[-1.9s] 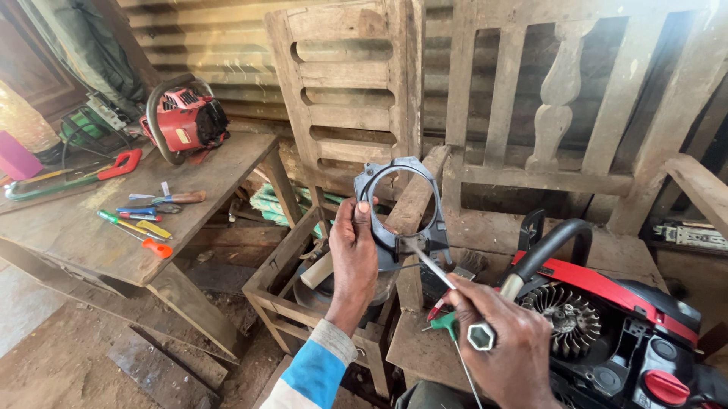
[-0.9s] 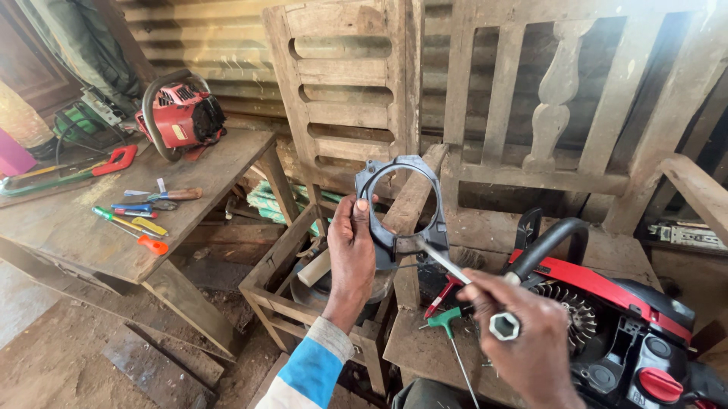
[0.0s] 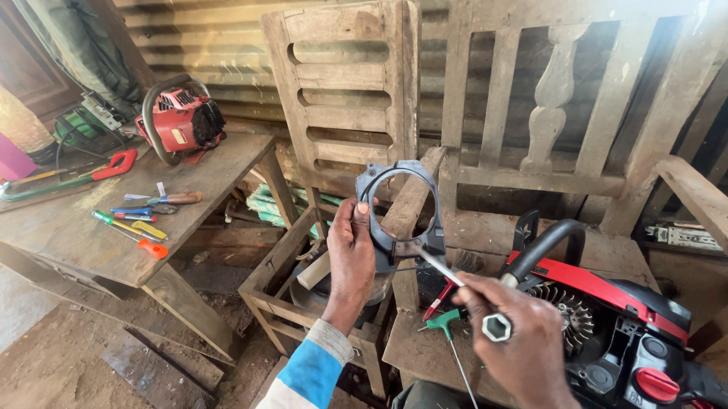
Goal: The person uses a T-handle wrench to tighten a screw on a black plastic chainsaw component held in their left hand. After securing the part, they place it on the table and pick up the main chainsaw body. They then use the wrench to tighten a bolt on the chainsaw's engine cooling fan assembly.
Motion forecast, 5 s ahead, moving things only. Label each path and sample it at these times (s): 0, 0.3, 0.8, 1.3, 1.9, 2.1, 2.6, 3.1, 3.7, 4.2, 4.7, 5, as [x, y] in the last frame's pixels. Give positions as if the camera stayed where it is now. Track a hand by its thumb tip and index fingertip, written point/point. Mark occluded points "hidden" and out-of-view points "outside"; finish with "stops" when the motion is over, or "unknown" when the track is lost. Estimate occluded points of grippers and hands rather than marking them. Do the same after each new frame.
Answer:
steel T-handle socket wrench: [460, 284] [467, 278] [465, 285] [450, 290] [440, 300] [442, 296] [435, 286] [439, 292] [446, 284] [444, 294] stops
left hand: [364, 202]/[378, 202] [364, 202]/[377, 204] [362, 202]/[369, 217] [367, 204]/[375, 214] [362, 204]/[370, 211] [361, 205]/[367, 221] [387, 211]/[376, 207] [381, 211]/[370, 211] [382, 213]/[376, 207] [381, 207]/[372, 204] [378, 207]/[371, 208] [377, 208]/[368, 209]
right hand: [465, 293]/[459, 274] [476, 291]/[470, 274] [470, 292]/[463, 279] [456, 293]/[447, 284] [443, 306]/[439, 293] [448, 301]/[443, 291] [438, 295]/[437, 279] [443, 300]/[440, 286] [453, 290]/[444, 282] [450, 298]/[442, 291] [450, 300]/[443, 289] [441, 304]/[443, 287]

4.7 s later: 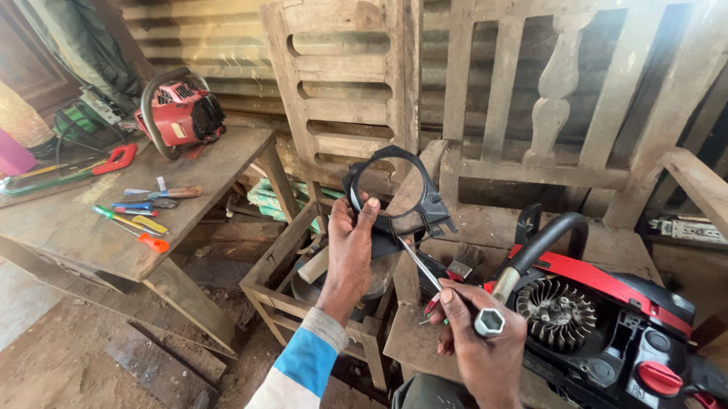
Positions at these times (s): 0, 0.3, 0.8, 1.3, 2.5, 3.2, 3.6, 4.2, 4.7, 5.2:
steel T-handle socket wrench: [440, 285] [439, 285] [448, 279] [442, 274] [442, 269] [444, 271] [434, 277] [449, 284] [437, 283] [445, 278]
right hand: [446, 293]/[440, 282] [438, 296]/[439, 280] [457, 295]/[455, 279] [457, 309]/[457, 274] [449, 305]/[453, 268] [451, 286]/[448, 276] [438, 289]/[434, 279] [457, 287]/[448, 282] [442, 290]/[434, 284] [454, 288]/[445, 279]

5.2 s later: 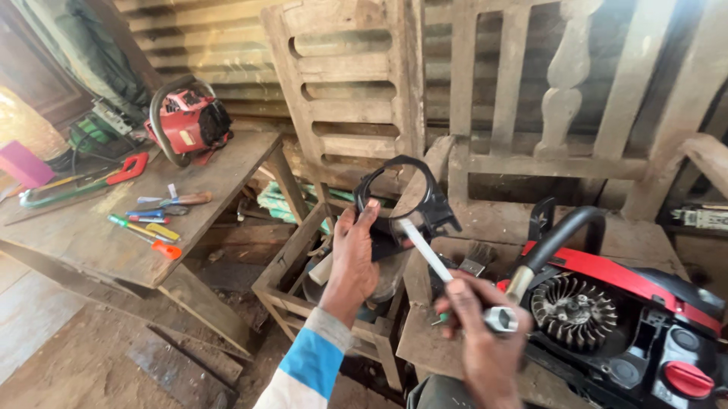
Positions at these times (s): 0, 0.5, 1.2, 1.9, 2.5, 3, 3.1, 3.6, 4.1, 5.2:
black plastic ring-shaped fan shroud: [403, 204] [399, 202] [403, 207] [400, 208] [410, 217] [406, 212] [406, 211] [405, 212] [407, 210] [402, 206]
steel T-handle socket wrench: [447, 275] [451, 277] [456, 274] [449, 277] [463, 272] [459, 271] [455, 271] [454, 271] [452, 274] [501, 251]
right hand: [456, 285]/[448, 276] [455, 281]/[453, 270] [467, 274]/[458, 278] [454, 281]/[451, 275] [473, 269]/[465, 275] [467, 276]/[459, 269] [462, 275]/[456, 268] [460, 275]/[454, 269] [460, 277]/[453, 272] [498, 276]/[507, 248]

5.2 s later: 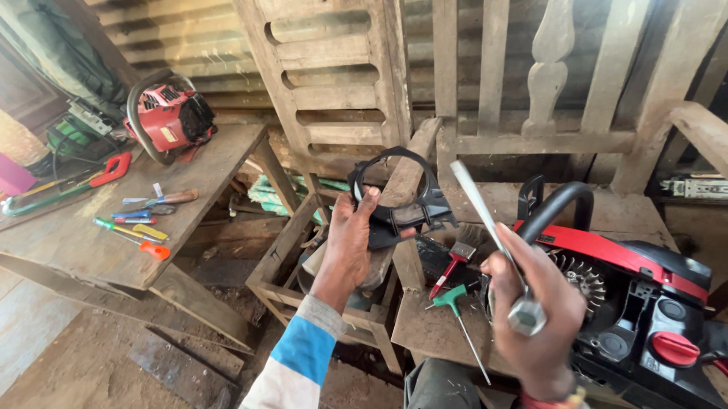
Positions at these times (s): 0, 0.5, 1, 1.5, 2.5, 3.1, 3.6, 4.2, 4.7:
black plastic ring-shaped fan shroud: [397, 194] [397, 189] [402, 195] [404, 197] [385, 203] [386, 197] stops
steel T-handle socket wrench: [497, 235] [458, 264] [459, 256] [460, 257] [464, 259] [458, 255] [451, 260] [451, 256] [432, 267]
right hand: [495, 261]/[503, 233] [463, 274]/[459, 254] [468, 263]/[460, 249] [466, 257]/[457, 252] [468, 267]/[461, 255] [461, 264]/[454, 254] [458, 270]/[453, 260] [458, 265]/[453, 258] [436, 280]/[433, 267]

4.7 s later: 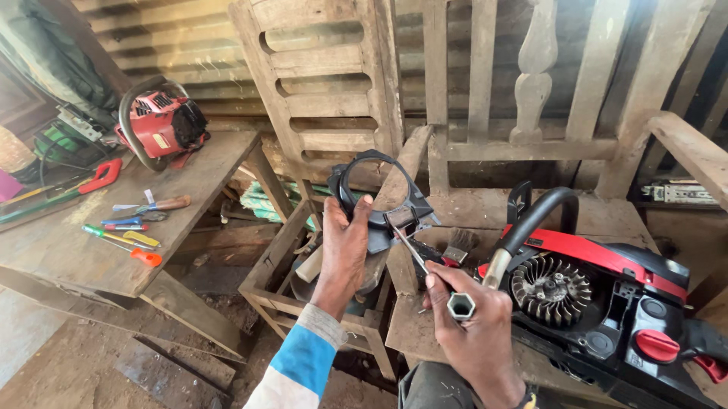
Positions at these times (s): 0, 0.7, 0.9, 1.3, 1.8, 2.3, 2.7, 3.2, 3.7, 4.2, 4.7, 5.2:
black plastic ring-shaped fan shroud: [380, 198] [384, 200] [383, 197] [380, 201] [394, 201] [360, 201] [363, 203] stops
steel T-handle socket wrench: [427, 270] [448, 260] [443, 268] [460, 256] [466, 238] [445, 260] [438, 260] [434, 256] [431, 256] [428, 259] [425, 254] [432, 257]
left hand: [369, 196]/[359, 201] [372, 198]/[361, 195] [372, 198]/[362, 199] [370, 196]/[359, 198] [391, 206]/[400, 197] [375, 203]/[376, 207] [381, 205]/[384, 207] [383, 208]/[390, 205] stops
right hand: [430, 284]/[428, 271] [454, 269]/[450, 262] [448, 273]/[446, 265] [465, 262]/[460, 253] [456, 223]/[449, 216] [446, 268]/[449, 255] [439, 264]/[436, 254] [438, 262]/[434, 258] [435, 259]/[433, 255] [432, 269]/[430, 260] [428, 266]/[429, 255] [438, 262]/[432, 258]

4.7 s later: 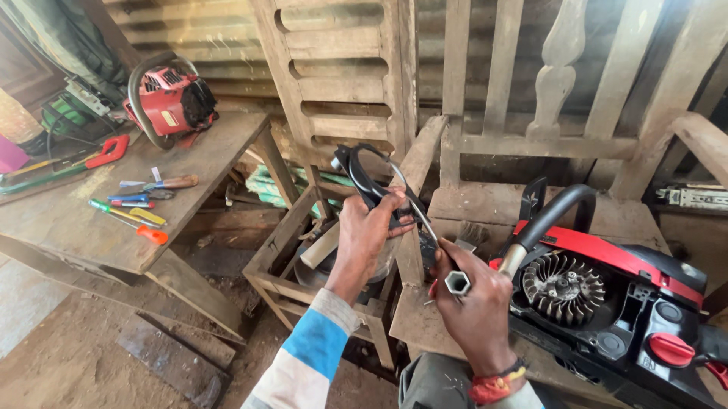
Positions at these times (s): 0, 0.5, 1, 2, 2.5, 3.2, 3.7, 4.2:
steel T-handle socket wrench: [436, 242] [443, 246] [458, 263] [459, 256] [461, 246] [457, 243] stops
left hand: [395, 196]/[402, 196] [396, 194]/[402, 195] [394, 192]/[400, 193] [380, 190]/[394, 188] [383, 194]/[399, 186] stops
right hand: [439, 255]/[440, 243] [449, 252]/[443, 247] [469, 256]/[458, 253] [466, 257]/[456, 251] [466, 249]/[458, 242] [462, 245]/[454, 239] stops

